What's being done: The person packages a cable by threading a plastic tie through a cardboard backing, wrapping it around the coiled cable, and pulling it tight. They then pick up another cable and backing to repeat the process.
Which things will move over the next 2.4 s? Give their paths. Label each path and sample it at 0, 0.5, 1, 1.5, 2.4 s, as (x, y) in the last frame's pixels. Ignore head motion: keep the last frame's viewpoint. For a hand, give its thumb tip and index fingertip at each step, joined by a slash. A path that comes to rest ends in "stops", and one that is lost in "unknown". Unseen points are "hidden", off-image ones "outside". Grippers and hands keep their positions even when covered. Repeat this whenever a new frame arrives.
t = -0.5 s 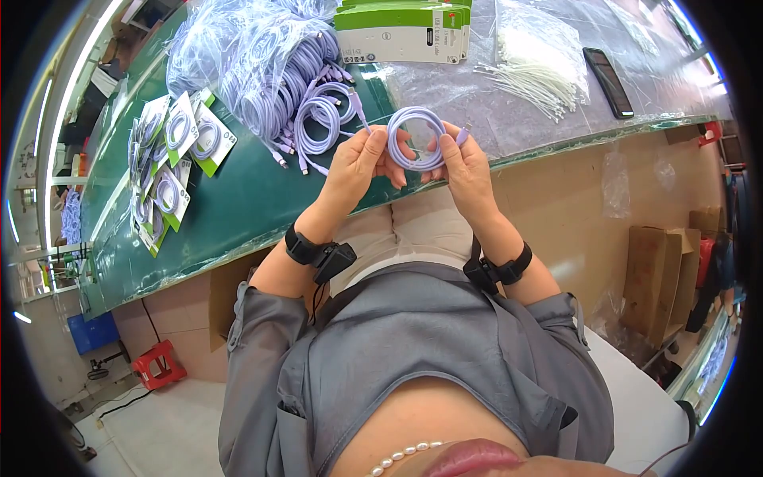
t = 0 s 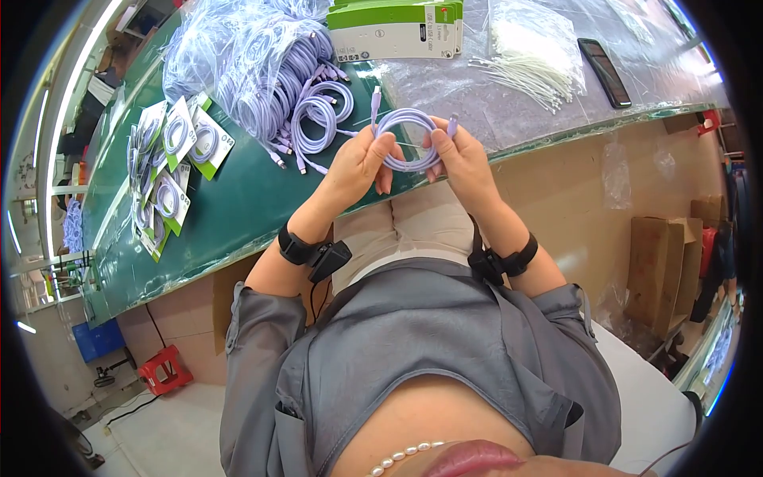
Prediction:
coiled lavender cable: (408, 140) (408, 124) (437, 82) (431, 60) (429, 68)
green and white cardboard backing card: (395, 32) (395, 32) (395, 32) (395, 32) (413, 66)
left hand: (390, 135)/(397, 153) (393, 122)/(394, 143) (416, 78)/(416, 88) outside (419, 82)/(405, 62)
right hand: (437, 132)/(425, 122) (432, 119)/(414, 119) (456, 83)/(441, 82) (451, 71)/(433, 68) (457, 88)/(435, 84)

